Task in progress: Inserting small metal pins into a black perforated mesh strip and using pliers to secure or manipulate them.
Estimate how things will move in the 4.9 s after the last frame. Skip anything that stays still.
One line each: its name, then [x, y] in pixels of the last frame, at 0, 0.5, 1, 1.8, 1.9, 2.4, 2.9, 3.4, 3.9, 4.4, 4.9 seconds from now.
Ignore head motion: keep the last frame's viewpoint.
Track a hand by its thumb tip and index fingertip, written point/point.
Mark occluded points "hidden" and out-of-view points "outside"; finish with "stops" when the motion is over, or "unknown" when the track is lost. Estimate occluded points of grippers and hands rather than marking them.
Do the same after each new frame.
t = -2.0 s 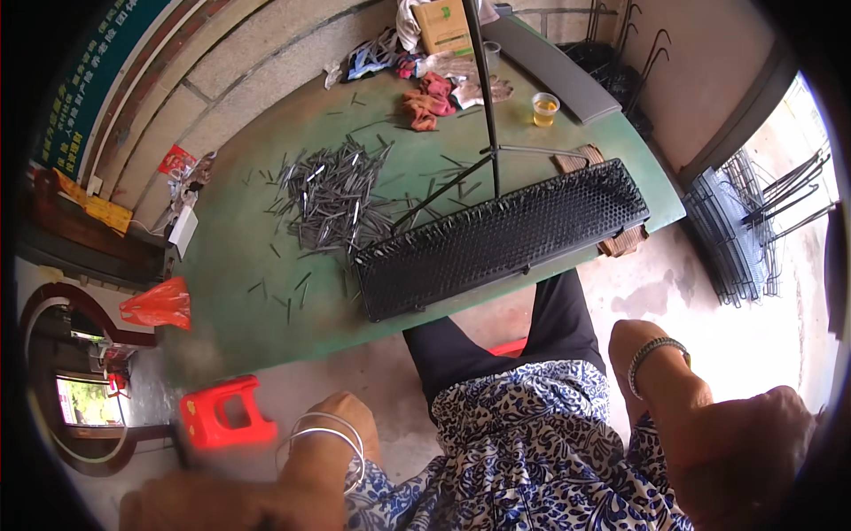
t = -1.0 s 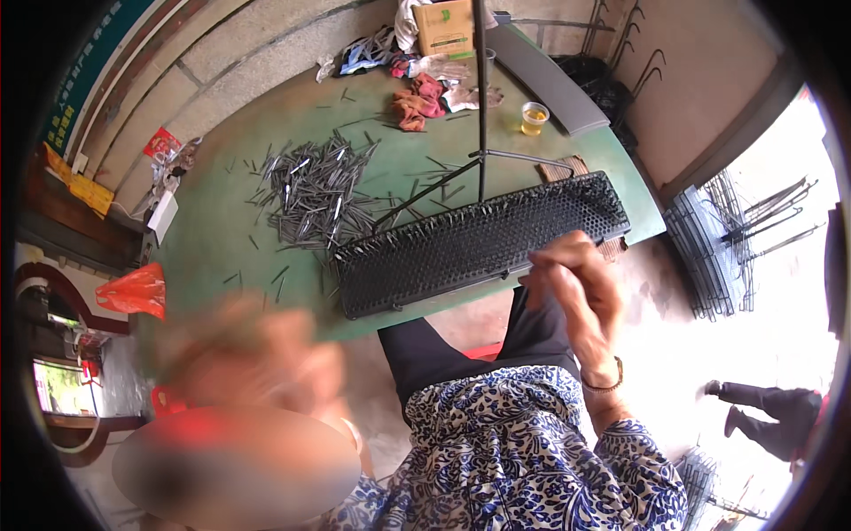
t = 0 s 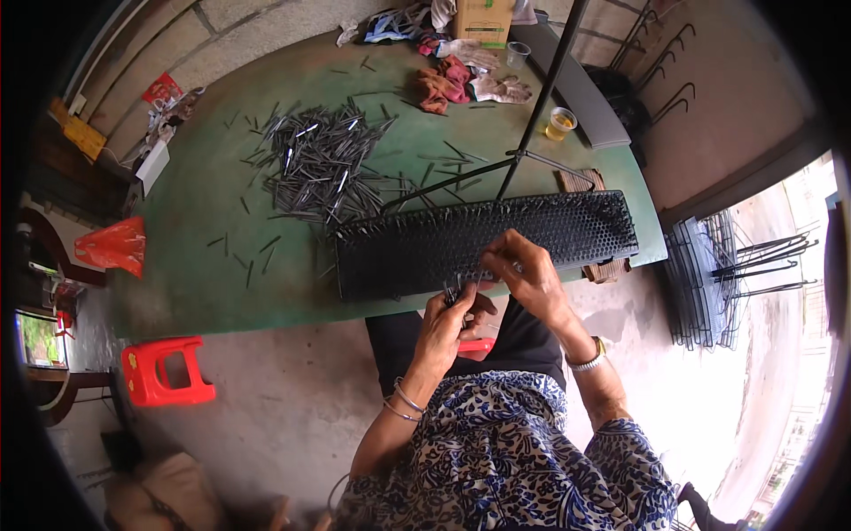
small bunch of dark metal pins: [453, 289] [446, 288] [450, 299] [445, 289] [453, 292] [457, 292] [461, 284] [462, 283] [467, 283] stops
left hand: [471, 278]/[485, 294] [458, 279]/[473, 284] [459, 292]/[471, 300] [461, 277]/[474, 287] [467, 280]/[480, 290] [471, 280]/[483, 285] [475, 273]/[487, 274] [474, 273]/[487, 279] [482, 273]/[495, 274] stops
right hand: [488, 257]/[491, 257] [470, 206]/[474, 201] [463, 224]/[467, 218] [493, 224]/[495, 221] [487, 214]/[489, 210] [464, 215]/[461, 207] [496, 246]/[493, 244] [478, 213]/[477, 205] [491, 249]/[489, 245] [489, 207]/[490, 202] [482, 219]/[482, 208]

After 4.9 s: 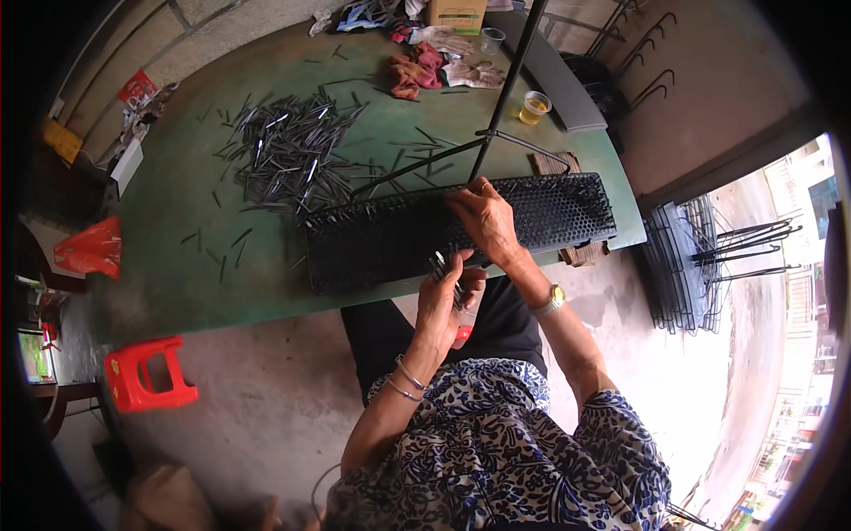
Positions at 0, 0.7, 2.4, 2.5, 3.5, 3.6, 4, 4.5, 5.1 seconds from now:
small bunch of dark metal pins: [443, 267] [440, 262] [449, 259] [448, 259] [460, 254] [460, 254] [460, 265] stops
left hand: [456, 255]/[472, 255] [454, 251]/[464, 253] [462, 250]/[477, 251] [462, 250]/[477, 251] [476, 247]/[488, 253] [478, 248]/[490, 254] [472, 255]/[484, 266] [472, 262]/[484, 264] [470, 251]/[485, 253]
right hand: [455, 204]/[454, 193] [475, 232]/[473, 231] [471, 197]/[471, 191] [470, 196]/[469, 190] [482, 240]/[478, 240] [483, 240]/[480, 240] [497, 195]/[496, 190] [491, 187]/[491, 180] [481, 192]/[478, 188]

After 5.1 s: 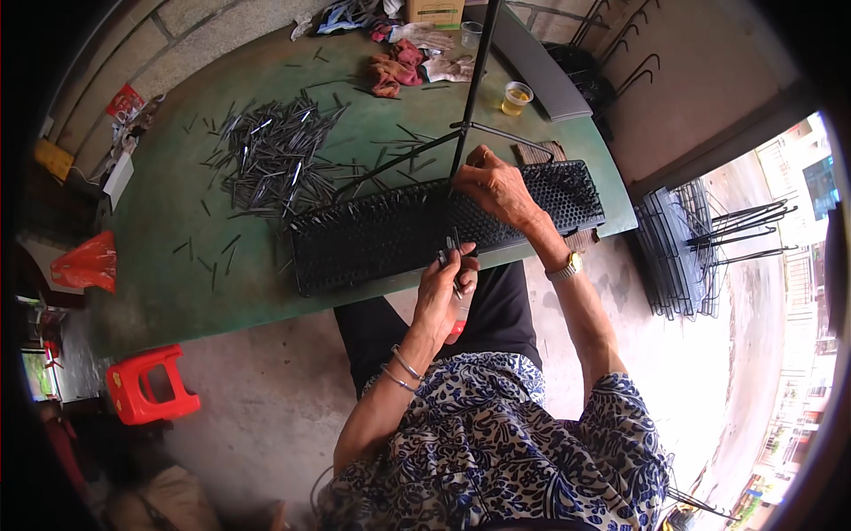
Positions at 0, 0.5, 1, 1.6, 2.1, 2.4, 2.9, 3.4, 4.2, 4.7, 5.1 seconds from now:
small bunch of dark metal pins: [447, 255] [446, 256] [449, 256] [452, 251] [460, 250] [461, 252] [463, 249] [463, 253] [474, 269] [471, 252] hidden
left hand: [454, 245]/[471, 246] [452, 249]/[465, 252] [457, 245]/[468, 250] [461, 244]/[469, 246] [464, 245]/[471, 246] [467, 245]/[475, 248] [470, 240]/[481, 242] [472, 242]/[484, 242] [479, 249]/[491, 244] [486, 257]/[500, 248] [490, 252]/[502, 252]
right hand: [464, 185]/[461, 181] [464, 228]/[463, 223] [478, 180]/[481, 173] [475, 240]/[475, 234] [483, 186]/[485, 178] [475, 202]/[484, 197] [487, 231]/[486, 228] [487, 181]/[488, 175] [501, 178]/[505, 174] [488, 211]/[487, 203] [496, 222]/[492, 216]

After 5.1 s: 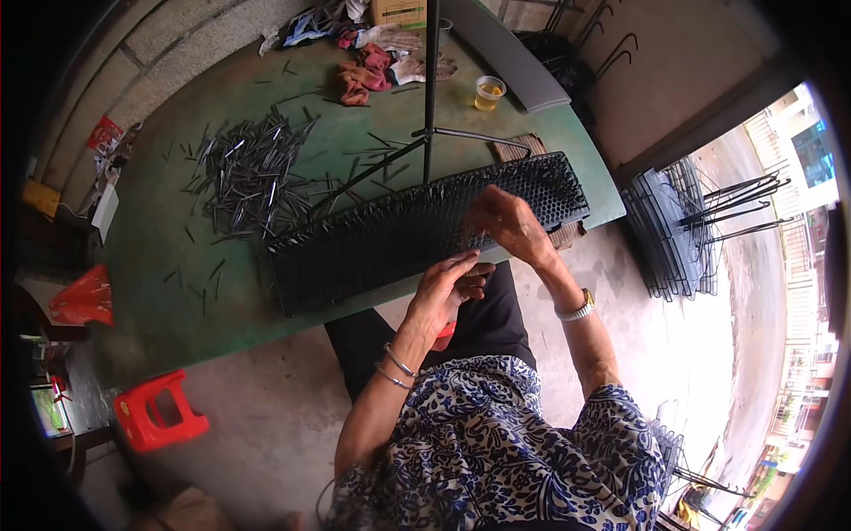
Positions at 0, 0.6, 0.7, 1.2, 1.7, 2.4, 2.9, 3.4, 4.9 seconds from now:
thick bunch of dark metal pins: hidden hidden hidden hidden hidden hidden hidden [257, 156] [221, 206]
left hand: [469, 257]/[482, 256] [448, 279]/[459, 275] [439, 281]/[450, 277] [371, 278]/[382, 270] [256, 250]/[232, 233] [263, 151]/[226, 159] [296, 180]/[265, 152] [284, 171]/[262, 153] [249, 216]/[216, 213]
right hand: [471, 228]/[467, 222] [477, 178]/[479, 172] [478, 180]/[477, 174] [479, 183]/[475, 173] [467, 225]/[460, 216] [460, 264]/[452, 258] [458, 264]/[452, 258] [454, 265]/[452, 260] [202, 215]/[215, 191]

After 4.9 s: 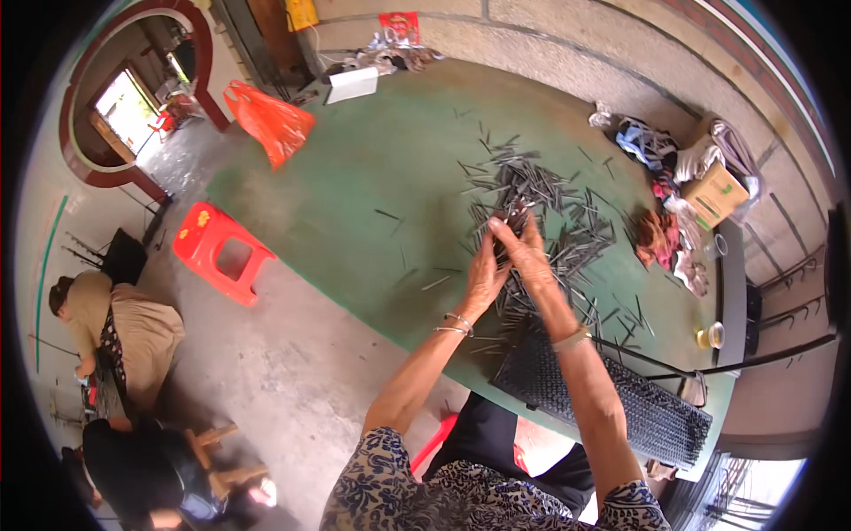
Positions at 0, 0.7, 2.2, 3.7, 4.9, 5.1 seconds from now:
thick bunch of dark metal pins: [507, 228] [495, 258] [466, 279] [458, 288] [596, 420] [597, 424]
left hand: [513, 258]/[494, 226] [511, 267]/[501, 250] [485, 279]/[471, 261] [479, 290]/[473, 284] [601, 440]/[594, 442] [601, 445]/[593, 446]
right hand: [497, 225]/[511, 210] [505, 231]/[493, 237] [469, 260]/[466, 261] [521, 282]/[501, 267] [609, 410]/[604, 399] [611, 417]/[607, 406]

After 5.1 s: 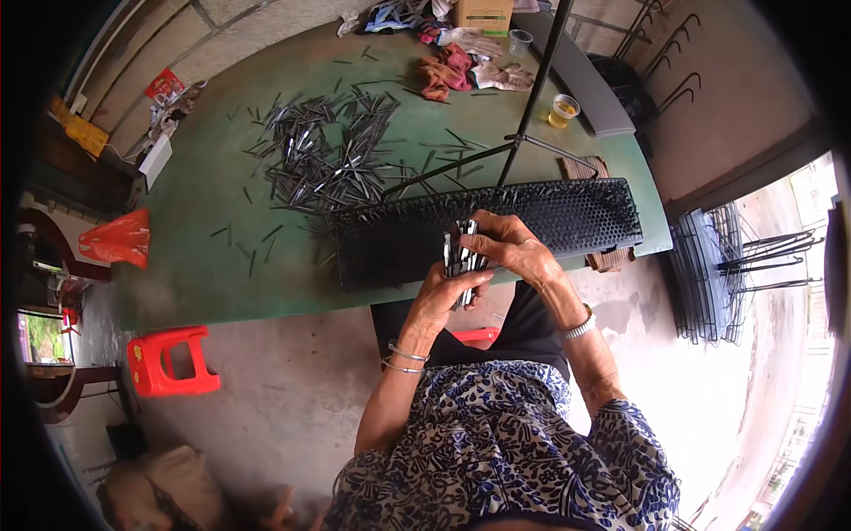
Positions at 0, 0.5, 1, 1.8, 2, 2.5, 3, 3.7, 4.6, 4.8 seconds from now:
thick bunch of dark metal pins: [463, 258] [470, 263] [481, 270] [501, 271] [508, 275] [517, 277] [524, 278] [527, 274] [540, 257] [537, 259]
left hand: [486, 274]/[483, 280] [496, 276]/[496, 275] [504, 281]/[506, 278] [523, 281]/[526, 277] [529, 285]/[532, 280] [539, 286]/[542, 282] [546, 291]/[547, 285] [551, 287]/[552, 286] [560, 269]/[560, 269] [559, 271]/[558, 272]
right hand: [464, 241]/[460, 235] [485, 236]/[475, 236] [498, 242]/[496, 242] [566, 190]/[562, 186] [563, 188]/[559, 186] [565, 184]/[561, 183] [556, 192]/[553, 187] [544, 253]/[541, 242] [587, 208]/[587, 209] [590, 194]/[590, 193]

